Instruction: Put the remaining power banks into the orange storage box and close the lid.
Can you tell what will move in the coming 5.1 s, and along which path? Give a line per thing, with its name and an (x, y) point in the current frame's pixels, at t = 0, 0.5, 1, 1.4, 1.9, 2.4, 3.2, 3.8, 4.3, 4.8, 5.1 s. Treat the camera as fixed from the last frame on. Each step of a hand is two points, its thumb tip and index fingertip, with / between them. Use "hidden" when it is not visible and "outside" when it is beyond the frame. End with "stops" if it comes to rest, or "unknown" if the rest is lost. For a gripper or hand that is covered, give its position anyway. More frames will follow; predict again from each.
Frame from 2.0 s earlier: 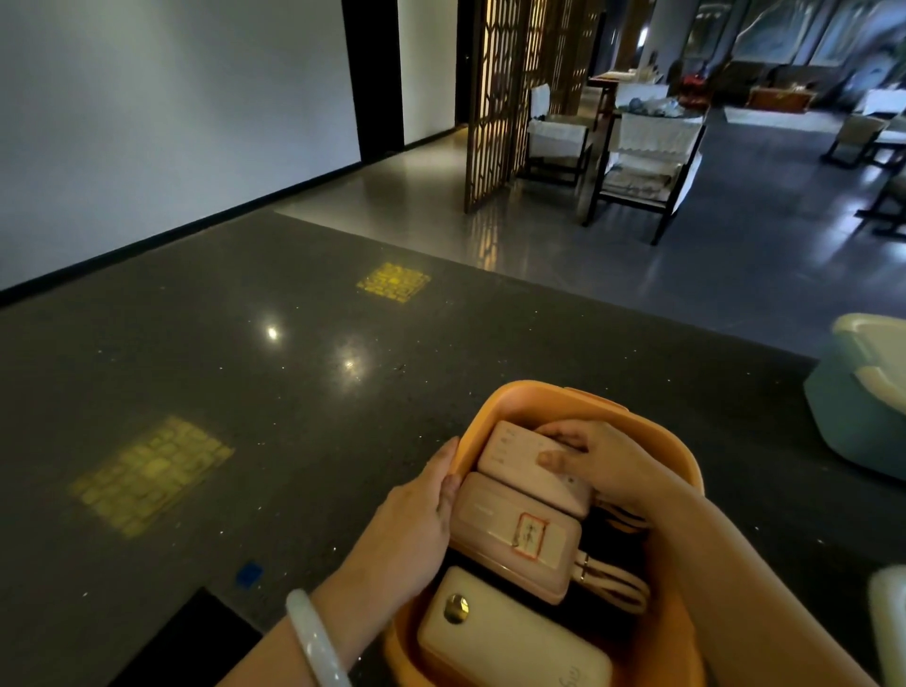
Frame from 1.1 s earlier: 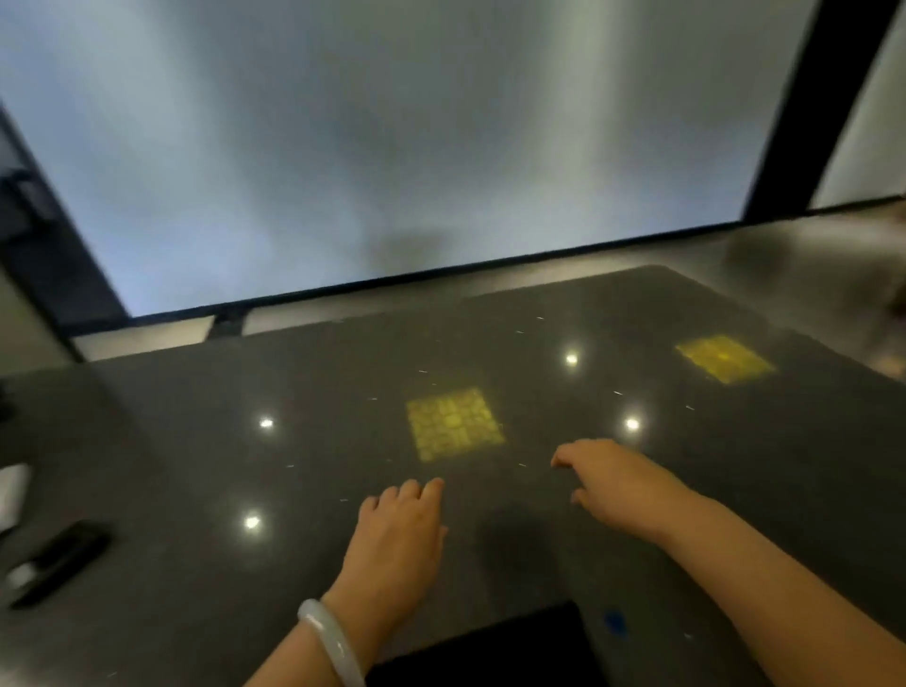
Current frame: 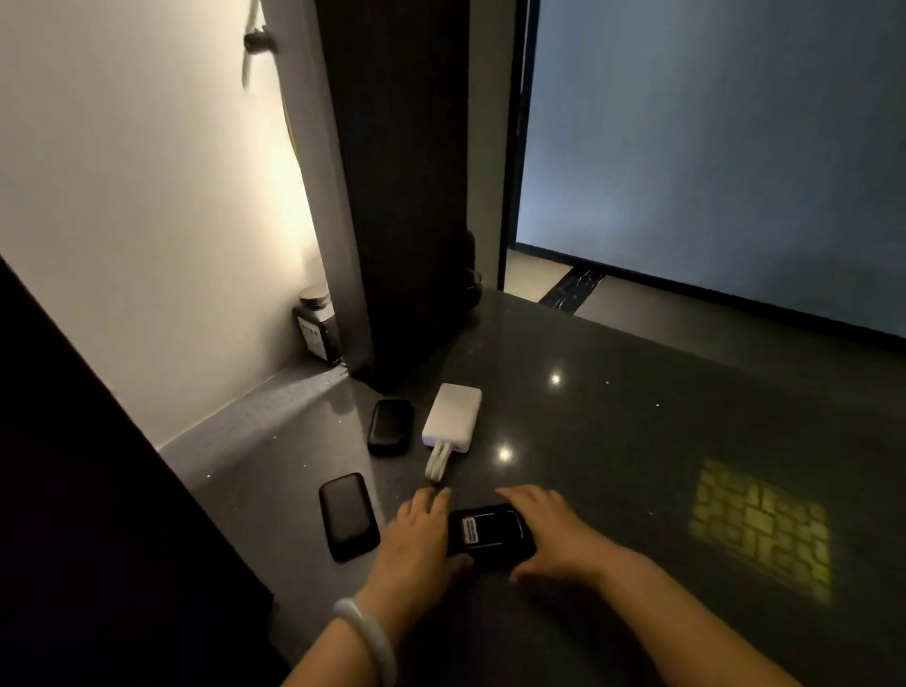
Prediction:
black power bank with white label: (490, 534) (521, 493) (529, 489) (596, 537) outside hidden hidden hidden hidden hidden hidden
white power bank: (452, 416) (452, 416) (455, 419) (496, 471) (857, 669) hidden hidden hidden hidden hidden hidden
left hand: (471, 550)/(450, 475) (464, 454)/(435, 424) (479, 439)/(428, 396) (518, 496)/(466, 439) outside/(829, 588) unknown
right hand: (505, 579)/(496, 482) (507, 514)/(527, 466) (513, 511)/(539, 467) (573, 557)/(607, 521) outside unknown

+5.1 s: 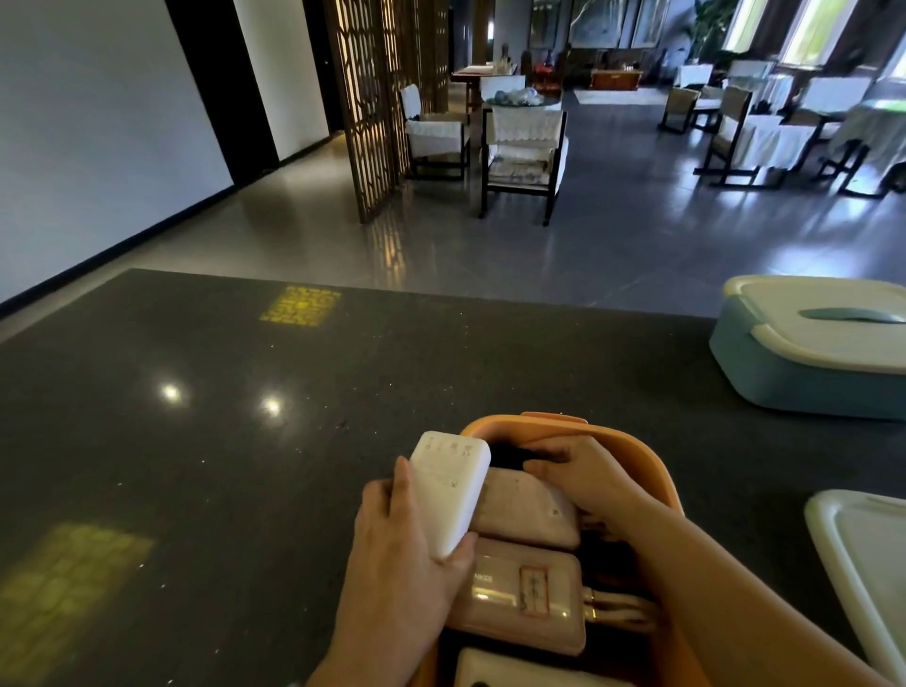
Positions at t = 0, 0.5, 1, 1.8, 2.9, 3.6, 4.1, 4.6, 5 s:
black power bank with white label: (515, 458) (515, 457) hidden hidden (499, 473) stops
white power bank: (447, 492) (448, 492) (500, 450) (534, 490) outside outside outside outside outside
left hand: (476, 521)/(393, 437) (479, 524)/(395, 439) (547, 488)/(445, 398) (533, 468)/(501, 443) (444, 538)/(456, 527) (446, 538)/(449, 522) (445, 538)/(450, 521) (446, 538)/(457, 550) (267, 584)/(250, 544)
right hand: (524, 458)/(521, 445) (533, 461)/(529, 445) (524, 434)/(519, 422) (513, 531)/(562, 422) outside/(506, 639) outside/(500, 630) outside/(506, 630) outside/(510, 627) (320, 580)/(278, 531)

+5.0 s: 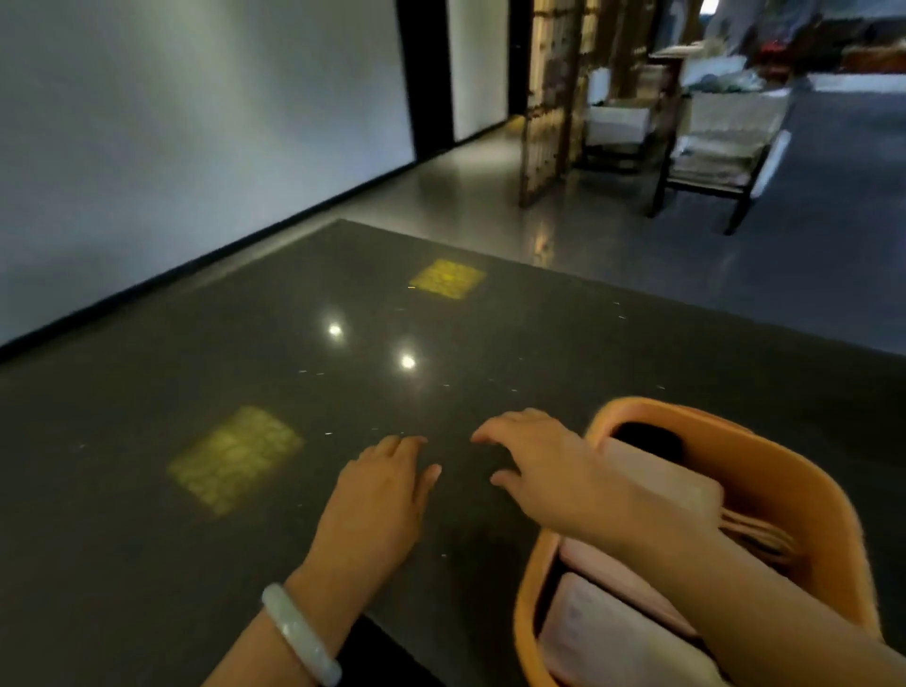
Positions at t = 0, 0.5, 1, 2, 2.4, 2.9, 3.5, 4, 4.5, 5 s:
plain black power bank: hidden hidden hidden hidden hidden outside outside (467, 461) (717, 505) (752, 506)
plain black power bank: hidden hidden hidden hidden hidden hidden outside (359, 527) (595, 499) (624, 474)
left hand: (448, 461)/(437, 432) (65, 670)/(41, 662) outside unknown
right hand: (492, 470)/(466, 424) (211, 567)/(181, 568) outside unknown

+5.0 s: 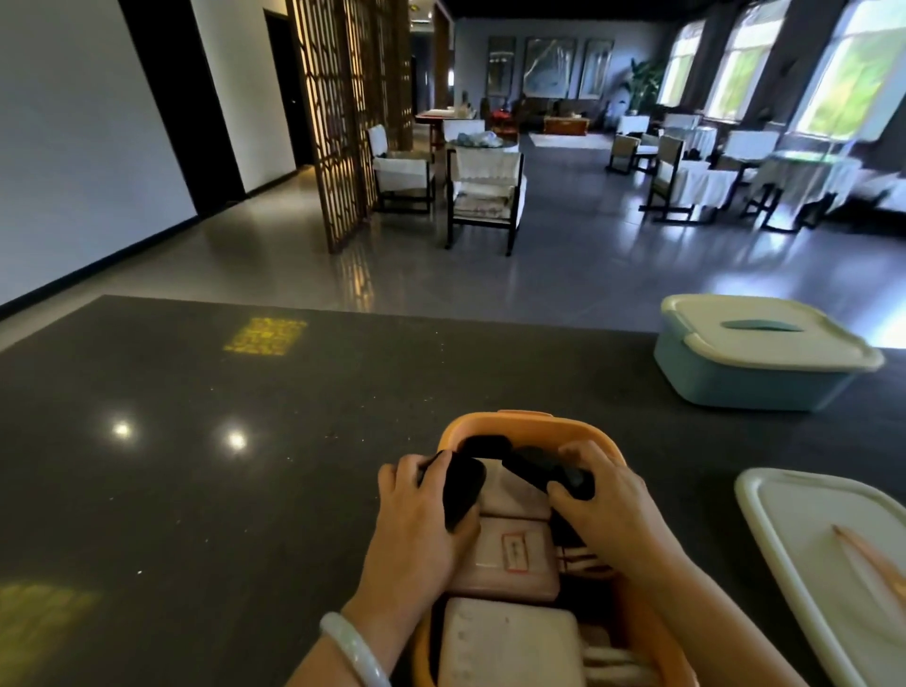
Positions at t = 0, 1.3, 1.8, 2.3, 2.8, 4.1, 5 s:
plain black power bank: (548, 473) (553, 444) (539, 452) (529, 455) stops
plain black power bank: (457, 487) (461, 481) (460, 483) (461, 483) (466, 483) (584, 435) (569, 463)
left hand: (482, 494)/(457, 435) (487, 503)/(460, 435) (486, 500)/(455, 432) (486, 505)/(459, 438) (486, 509)/(463, 444) (489, 445)/(463, 410) (487, 444)/(458, 403)
right hand: (547, 482)/(555, 447) (558, 445)/(552, 433) (545, 455)/(546, 450) (547, 456)/(545, 447) (555, 445)/(550, 430) (602, 433)/(603, 416) (571, 461)/(565, 440)

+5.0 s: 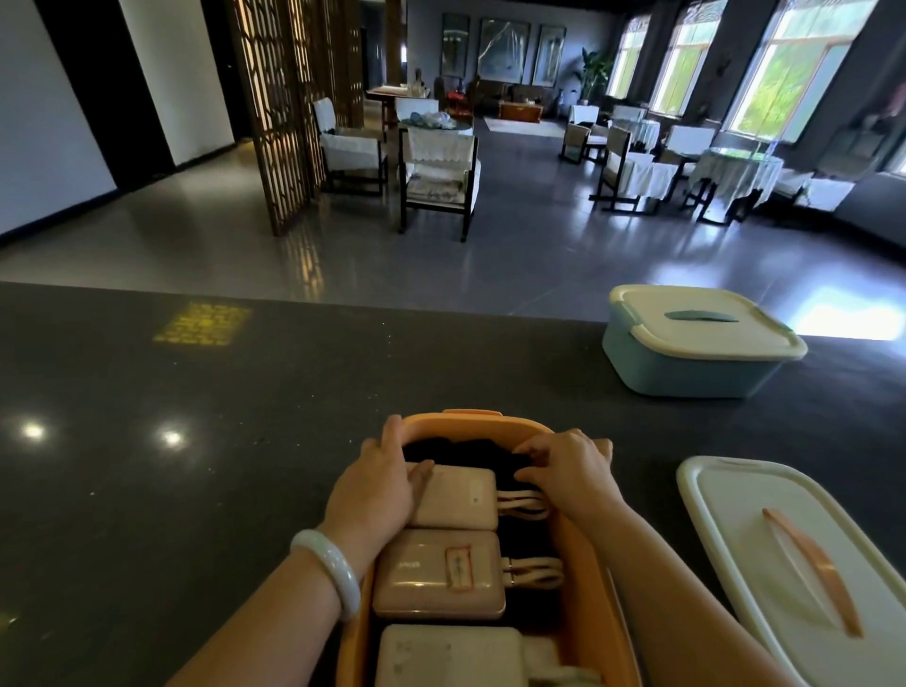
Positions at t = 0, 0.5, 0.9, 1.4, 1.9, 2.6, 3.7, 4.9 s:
left hand: (430, 450)/(400, 405) (429, 452)/(398, 405) (429, 451)/(400, 404) (430, 451)/(400, 404) (431, 458)/(398, 404) (432, 462)/(399, 405) (419, 542)/(380, 441) (799, 577)/(758, 520)
right hand: (519, 462)/(514, 440) (519, 452)/(516, 440) (522, 448)/(512, 428) (528, 452)/(515, 431) (531, 453)/(515, 432) (532, 454)/(516, 433) (458, 603)/(481, 504) (904, 604)/(896, 549)

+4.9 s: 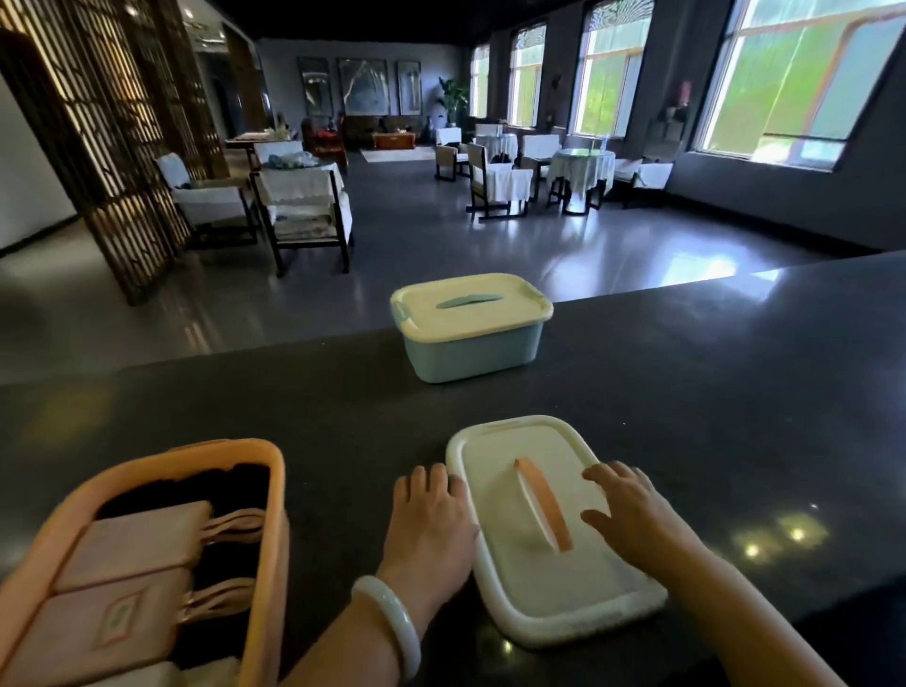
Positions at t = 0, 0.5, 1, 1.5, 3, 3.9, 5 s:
cream lid with orange handle: (545, 517) (547, 517) (546, 495) (391, 444) (97, 634) (92, 643) (197, 593)
left hand: (480, 515)/(459, 472) (500, 537)/(455, 507) (495, 515)/(449, 485) (325, 445)/(270, 415) (3, 666)/(17, 562) outside/(79, 605) (153, 549)/(146, 465)
right hand: (576, 509)/(577, 464) (602, 511)/(618, 483) (606, 498)/(622, 471) (459, 440)/(481, 414) (110, 645)/(152, 537) outside/(53, 685) (174, 468)/(194, 425)

